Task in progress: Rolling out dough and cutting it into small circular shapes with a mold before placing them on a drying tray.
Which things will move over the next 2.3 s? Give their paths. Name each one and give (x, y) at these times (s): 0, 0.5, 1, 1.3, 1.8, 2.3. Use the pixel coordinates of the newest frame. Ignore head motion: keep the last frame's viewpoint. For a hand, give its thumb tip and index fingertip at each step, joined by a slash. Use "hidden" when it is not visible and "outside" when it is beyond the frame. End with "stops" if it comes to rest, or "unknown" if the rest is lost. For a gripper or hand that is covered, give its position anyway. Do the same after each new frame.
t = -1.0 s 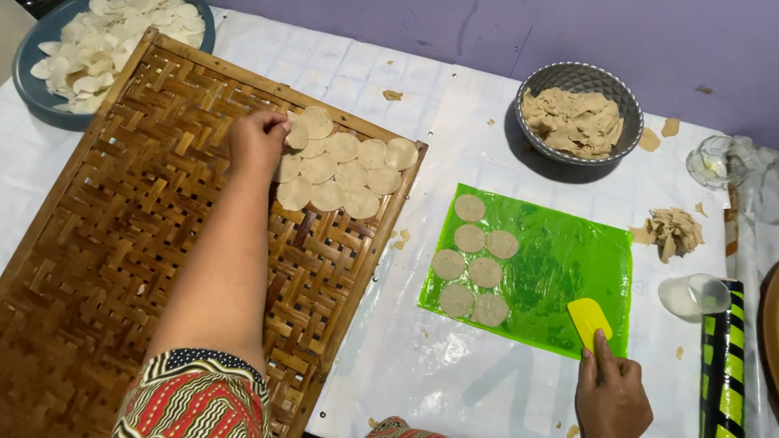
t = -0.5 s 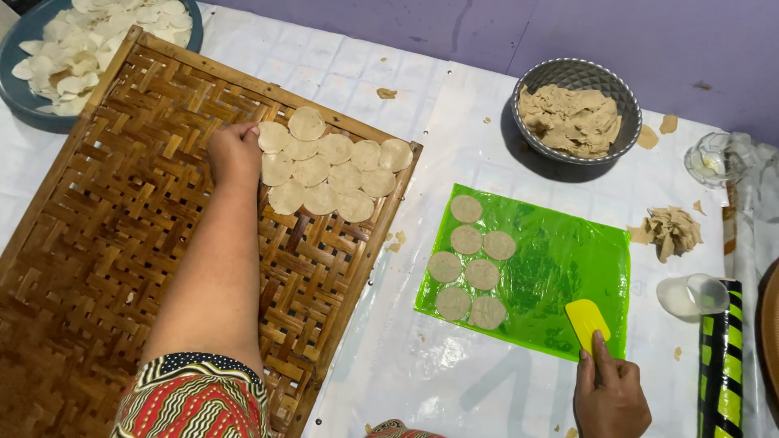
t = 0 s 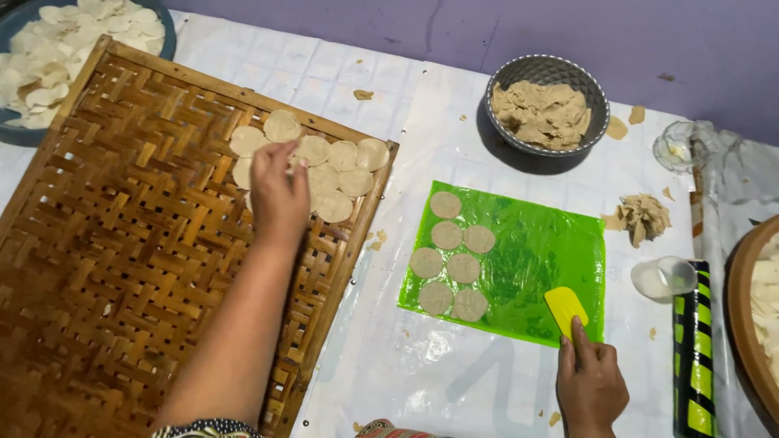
yellow plastic spatula: (566, 311) (519, 279) (504, 253) (503, 249) (526, 245) (551, 282)
round dough disc: (478, 238) (478, 238) (478, 238) (478, 237) (465, 223) (326, 203)
left hand: (298, 162)/(298, 142) (418, 288)/(413, 265) (416, 286)/(411, 265) (457, 269)/(455, 243) (472, 224)/(471, 224) (321, 200)/(320, 191)
right hand: (569, 344)/(576, 323) (525, 304)/(527, 289) (515, 272)/(511, 262) (509, 270)/(510, 259) (534, 270)/(536, 256) (554, 311)/(563, 294)

